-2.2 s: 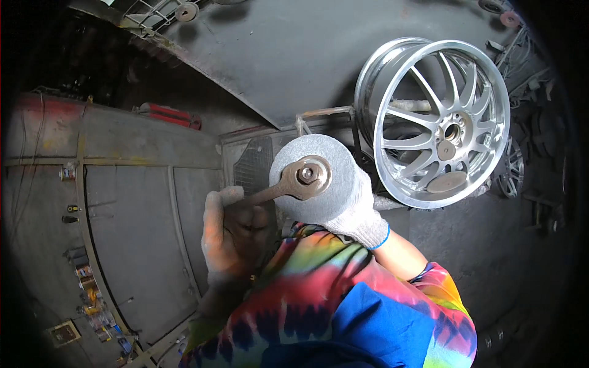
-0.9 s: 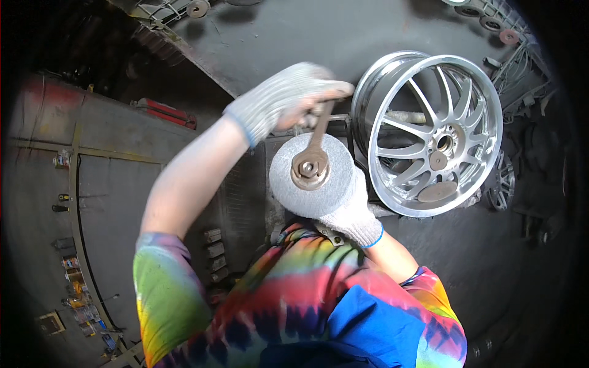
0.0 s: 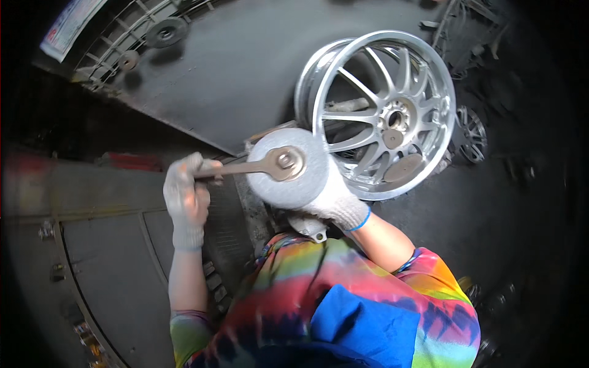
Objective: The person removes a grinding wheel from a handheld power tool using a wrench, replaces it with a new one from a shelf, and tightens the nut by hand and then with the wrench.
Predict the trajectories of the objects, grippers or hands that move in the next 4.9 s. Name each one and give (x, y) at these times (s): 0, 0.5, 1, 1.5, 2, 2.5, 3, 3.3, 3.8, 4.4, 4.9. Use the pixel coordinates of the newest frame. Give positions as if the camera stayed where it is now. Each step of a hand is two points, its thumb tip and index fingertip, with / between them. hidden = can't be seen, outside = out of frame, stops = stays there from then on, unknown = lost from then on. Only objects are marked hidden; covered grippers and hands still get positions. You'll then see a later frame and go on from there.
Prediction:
open-end wrench: (248, 167) (301, 134) (308, 167) (291, 192) (247, 178) (247, 192) (234, 167) (257, 136) (192, 115) (209, 148) (211, 134)
straight grinder with grey wheel: (294, 186) (284, 187) (285, 168) (291, 181) (291, 184) (285, 192) (277, 191) (289, 187) (290, 197) (276, 169) (265, 149)
left hand: (186, 167)/(205, 162) (351, 106)/(350, 99) (333, 241)/(345, 230) (311, 266)/(313, 267) (209, 209)/(213, 203) (183, 236)/(200, 221) (182, 143)/(195, 164) (232, 87)/(235, 107) (160, 51)/(172, 68) (201, 171)/(202, 163) (223, 155)/(225, 139)
right hand: (271, 196)/(274, 156) (266, 194)/(263, 154) (279, 184)/(278, 138) (301, 210)/(281, 158) (272, 210)/(268, 156) (288, 212)/(282, 157) (281, 199)/(275, 150) (284, 197)/(280, 150) (287, 223)/(267, 156) (243, 123)/(258, 114) (252, 155)/(255, 145)

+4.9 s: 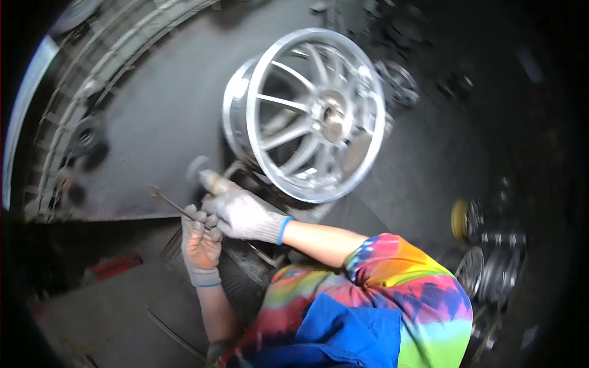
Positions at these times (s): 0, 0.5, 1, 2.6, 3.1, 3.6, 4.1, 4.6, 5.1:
open-end wrench: (178, 208) (312, 129) (347, 133) (82, 218) (105, 184) (112, 169) (82, 189) (82, 207) (98, 252)
straight grinder with grey wheel: (230, 195) (257, 211) stops
small brown abrasive disc: (332, 131) (332, 131) hidden (98, 197) (129, 167) (132, 156) (103, 174) (95, 186) (108, 231)
large brown abrasive disc: (355, 154) (352, 157) (373, 178) (182, 201) (218, 223) (232, 222) (218, 227) (224, 225) (128, 192)
left hand: (198, 223)/(192, 206) (313, 161)/(315, 142) (331, 132)/(337, 128) (95, 208)/(101, 205) (119, 187)/(127, 181) (128, 168)/(131, 161) (111, 189)/(107, 176) (97, 194)/(98, 187) (109, 245)/(111, 232)
right hand: (224, 210)/(222, 200) (364, 154)/(361, 136) (390, 175)/(390, 168) (173, 191)/(166, 178) (211, 219)/(203, 206) (228, 216)/(221, 207) (212, 219)/(204, 208) (221, 204)/(209, 204) (95, 174)/(91, 145)

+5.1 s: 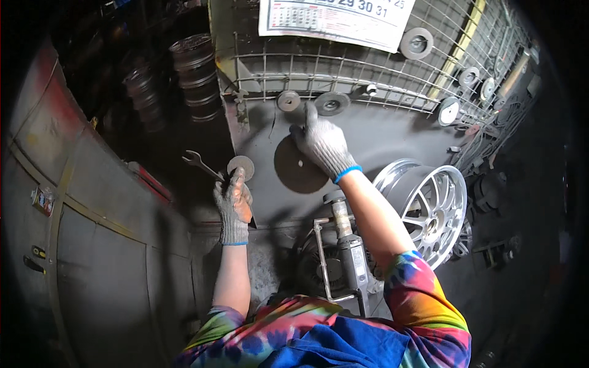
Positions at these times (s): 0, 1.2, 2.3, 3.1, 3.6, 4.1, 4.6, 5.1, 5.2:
open-end wrench: (209, 170) (241, 108) (285, 188) outside hidden hidden hidden outside outside
small brown abrasive disc: (240, 168) (264, 103) stops
large brown abrasive disc: (301, 164) (303, 160) (335, 200) outside hidden hidden hidden hidden hidden
left hand: (232, 177)/(238, 171) (268, 107)/(261, 102) (297, 199)/(298, 201) outside unknown
right hand: (298, 128)/(312, 110) (293, 126)/(310, 107) (362, 196)/(359, 198) outside outside outside outside outside outside

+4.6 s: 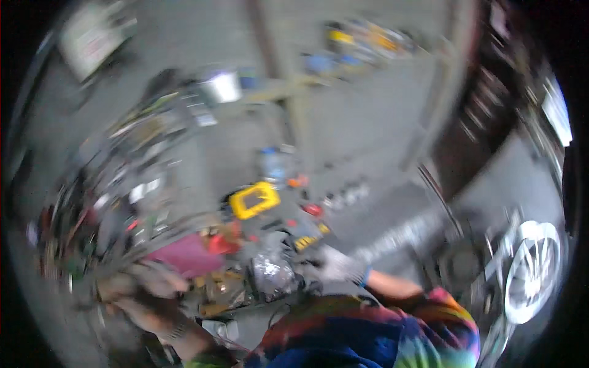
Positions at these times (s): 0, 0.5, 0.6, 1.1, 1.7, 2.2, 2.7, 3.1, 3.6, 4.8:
open-end wrench: (206, 291) (457, 269) (476, 282) (560, 212) (565, 207) hidden hidden hidden hidden hidden
straight grinder with grey wheel: (502, 253) (502, 253) (502, 253) (502, 253) (502, 253) (487, 239) (487, 238) (490, 237) (485, 241) (473, 261)
left hand: (140, 288)/(134, 266) (443, 282)/(443, 283) (461, 286)/(460, 286) (481, 235)/(479, 237) (484, 206)/(482, 208) (485, 257)/(488, 263) (483, 257)/(483, 262) (496, 253)/(500, 255) (505, 226)/(502, 227) (497, 241)/(494, 240)
right hand: (304, 271)/(297, 261) (461, 276)/(456, 277) (481, 283)/(476, 284) (557, 218)/(557, 217) (562, 209)/(558, 212) (479, 268)/(478, 270) (476, 264)/(475, 260) (475, 260)/(477, 266) (474, 265)/(477, 269) (462, 274)/(463, 278)

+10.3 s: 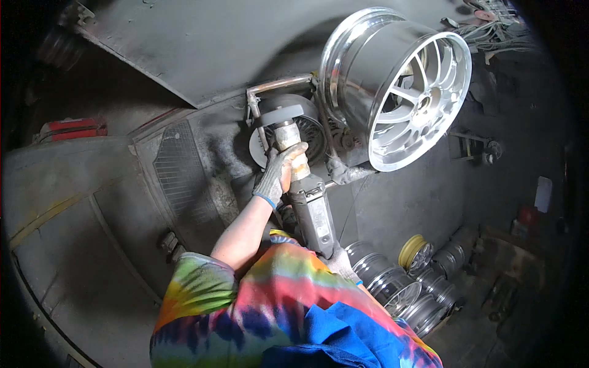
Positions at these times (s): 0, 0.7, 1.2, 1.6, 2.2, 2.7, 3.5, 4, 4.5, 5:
straight grinder with grey wheel: (307, 191) (308, 193) (313, 194) (314, 193) (312, 194) (312, 190) (312, 190) (311, 190) (308, 189) (324, 204)
left hand: (304, 146)/(300, 144) (307, 147)/(304, 144) (307, 147)/(302, 145) (307, 146)/(301, 147) (307, 146)/(300, 145) (306, 142)/(300, 141) (306, 140)/(299, 140) (304, 141)/(298, 140) (303, 139)/(294, 140) (313, 192)/(314, 153)
right hand: (318, 255)/(326, 236) (333, 247)/(325, 235) (333, 237)/(330, 247) (332, 244)/(334, 245) (333, 236)/(331, 243) (332, 236)/(328, 239) (333, 233)/(327, 237) (329, 232)/(326, 235) (328, 233)/(327, 234) (348, 236)/(341, 224)

